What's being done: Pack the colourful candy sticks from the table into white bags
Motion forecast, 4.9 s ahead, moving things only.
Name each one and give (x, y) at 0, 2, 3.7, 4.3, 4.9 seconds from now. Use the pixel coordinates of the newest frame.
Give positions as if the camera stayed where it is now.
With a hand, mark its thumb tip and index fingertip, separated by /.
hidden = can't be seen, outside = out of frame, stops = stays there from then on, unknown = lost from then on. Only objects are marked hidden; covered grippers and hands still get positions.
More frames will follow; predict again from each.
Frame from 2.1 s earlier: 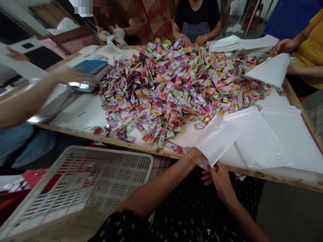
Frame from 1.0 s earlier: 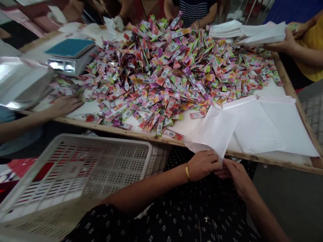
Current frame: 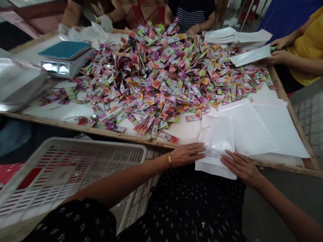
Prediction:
left hand: (198, 159)/(206, 155) (160, 86)/(164, 88) unknown
right hand: (232, 167)/(222, 160) (231, 127)/(229, 125) (198, 135)/(200, 128) (202, 131)/(203, 131) (211, 136)/(209, 131)

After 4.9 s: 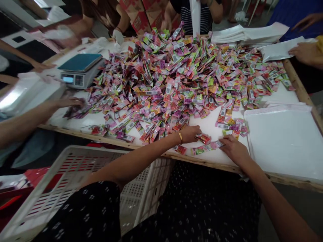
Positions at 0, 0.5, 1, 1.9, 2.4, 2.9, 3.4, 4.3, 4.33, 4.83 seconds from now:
bunch of colourful candy sticks: (204, 138) (206, 141) (219, 142) (217, 144) (214, 132) (216, 124) (217, 116) (209, 123) (209, 123) (205, 126)
small bunch of colourful candy sticks: hidden hidden (242, 126) (242, 131) (235, 126) (234, 121) (237, 112) (232, 143) (232, 144) (239, 134)
left hand: (198, 140)/(200, 137) (206, 147)/(200, 143) (217, 149)/(212, 141) (216, 146)/(209, 143) (217, 144)/(210, 136) unknown
right hand: (222, 146)/(219, 141) (217, 154)/(213, 152) (230, 142)/(230, 130) (241, 132)/(242, 132) (227, 130)/(208, 136) (233, 131)/(237, 124) (236, 116)/(238, 111) (231, 142)/(236, 146) (231, 143)/(236, 147) (244, 136)/(245, 134)

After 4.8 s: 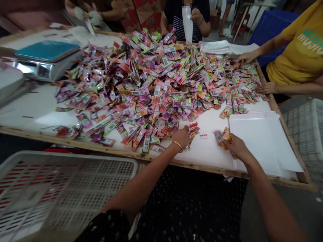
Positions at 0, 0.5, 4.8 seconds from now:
small bunch of colourful candy sticks: (223, 137) (218, 129) (205, 137)
right hand: (228, 139)/(229, 137) (220, 136)/(223, 131) (204, 141)/(211, 131)

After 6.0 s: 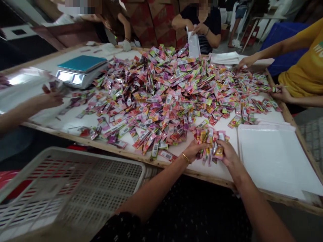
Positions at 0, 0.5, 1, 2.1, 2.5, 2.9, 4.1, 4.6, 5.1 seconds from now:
white padded bag: (267, 159) (267, 159) (258, 158) (233, 175) (213, 188) (213, 189) hidden hidden (191, 165)
bunch of colourful candy sticks: (204, 143) (204, 144) (200, 143) (190, 126) (196, 132) (199, 136) (205, 108) (204, 111) (204, 114)
left hand: (211, 145)/(210, 140) (211, 147)/(211, 145) (198, 144)/(205, 144) (190, 123)/(192, 125) (201, 141)/(195, 127) (205, 147)/(200, 135) (211, 125)/(212, 107) unknown
right hand: (215, 140)/(214, 138) (211, 138)/(209, 132) (254, 136)/(254, 133) (200, 149)/(198, 155) (197, 156)/(192, 156) (207, 145)/(209, 143) unknown

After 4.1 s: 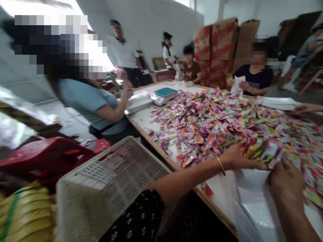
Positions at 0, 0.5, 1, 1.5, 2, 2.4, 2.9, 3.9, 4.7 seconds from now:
white padded bag: hidden hidden (246, 200) (259, 206) (267, 208) (268, 202) (290, 205) (262, 213) (270, 201)
bunch of colourful candy sticks: (260, 151) (259, 153) (259, 155) (262, 166) (263, 169) (264, 160) (269, 161) hidden (284, 169)

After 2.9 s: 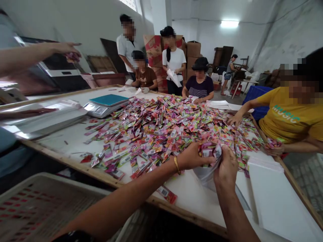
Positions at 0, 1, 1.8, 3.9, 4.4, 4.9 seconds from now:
white padded bag: (215, 180) (206, 195) (210, 183) (225, 191) (225, 195) (226, 181)
bunch of colourful candy sticks: (209, 151) hidden (217, 154) hidden hidden hidden
right hand: (223, 145)/(218, 144) (223, 150)/(220, 148) (228, 148)/(225, 145) (193, 161)/(191, 164) (195, 165)/(193, 167) (201, 165)/(200, 159)

